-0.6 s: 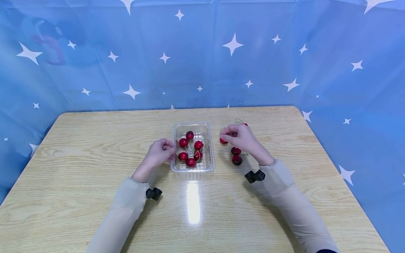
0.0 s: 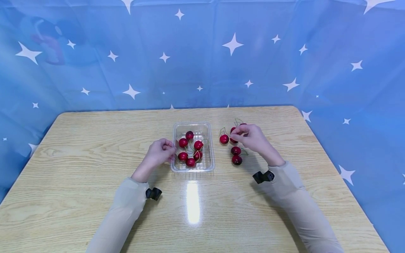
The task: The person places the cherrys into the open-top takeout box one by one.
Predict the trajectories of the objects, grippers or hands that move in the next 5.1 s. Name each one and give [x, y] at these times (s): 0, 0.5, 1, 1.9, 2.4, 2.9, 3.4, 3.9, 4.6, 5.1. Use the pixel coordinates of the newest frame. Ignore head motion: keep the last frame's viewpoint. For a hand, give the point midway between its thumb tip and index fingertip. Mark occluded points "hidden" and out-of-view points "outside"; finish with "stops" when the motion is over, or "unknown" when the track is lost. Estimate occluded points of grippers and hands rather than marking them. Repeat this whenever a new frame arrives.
pair of red cherries: [237, 155] [237, 155] [237, 155] [236, 155] [236, 155] [233, 153] [232, 151] [231, 148] [224, 141] [218, 137]
right hand: [237, 136] [244, 138] [249, 141] [250, 151] [251, 153] [252, 150] [250, 146] [249, 143] [242, 136] [237, 132]

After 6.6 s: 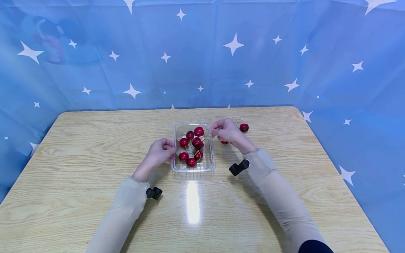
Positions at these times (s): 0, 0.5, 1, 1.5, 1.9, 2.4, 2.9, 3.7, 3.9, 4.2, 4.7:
pair of red cherries: [198, 137] [197, 140] [196, 143] stops
right hand: [215, 132] [214, 134] [212, 135] [213, 132] [217, 130] [224, 127] [228, 126] stops

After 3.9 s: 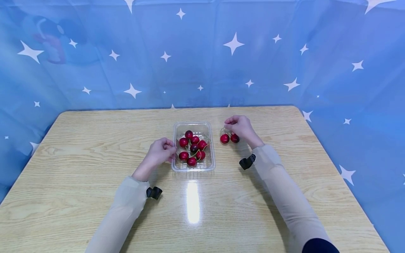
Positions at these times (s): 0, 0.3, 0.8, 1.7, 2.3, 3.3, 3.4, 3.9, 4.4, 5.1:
pair of red cherries: [230, 138] [230, 138] [230, 139] [228, 143] [229, 143] [225, 137] [224, 136] [215, 135] [205, 139] [197, 148]
right hand: [230, 124] [229, 125] [227, 126] [231, 130] [235, 129] [233, 121] [232, 121] [222, 119] [210, 123] [200, 134]

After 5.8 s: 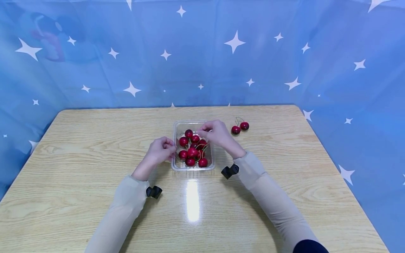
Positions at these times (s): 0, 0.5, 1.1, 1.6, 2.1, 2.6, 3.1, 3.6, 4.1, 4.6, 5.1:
right hand: [203, 133] [210, 129] [219, 126] [225, 123] [232, 121] [237, 118] [242, 116] [246, 113] [244, 115] [242, 117] [246, 119]

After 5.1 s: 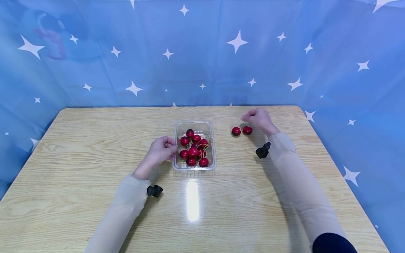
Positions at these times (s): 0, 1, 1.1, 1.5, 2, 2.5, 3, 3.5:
pair of red cherries: [242, 131] [242, 131] [241, 130] [239, 129] [232, 129] [219, 131] [203, 136] hidden
right hand: [248, 119] [250, 117] [249, 117] [247, 116] [240, 115] [227, 117] [211, 121] unknown

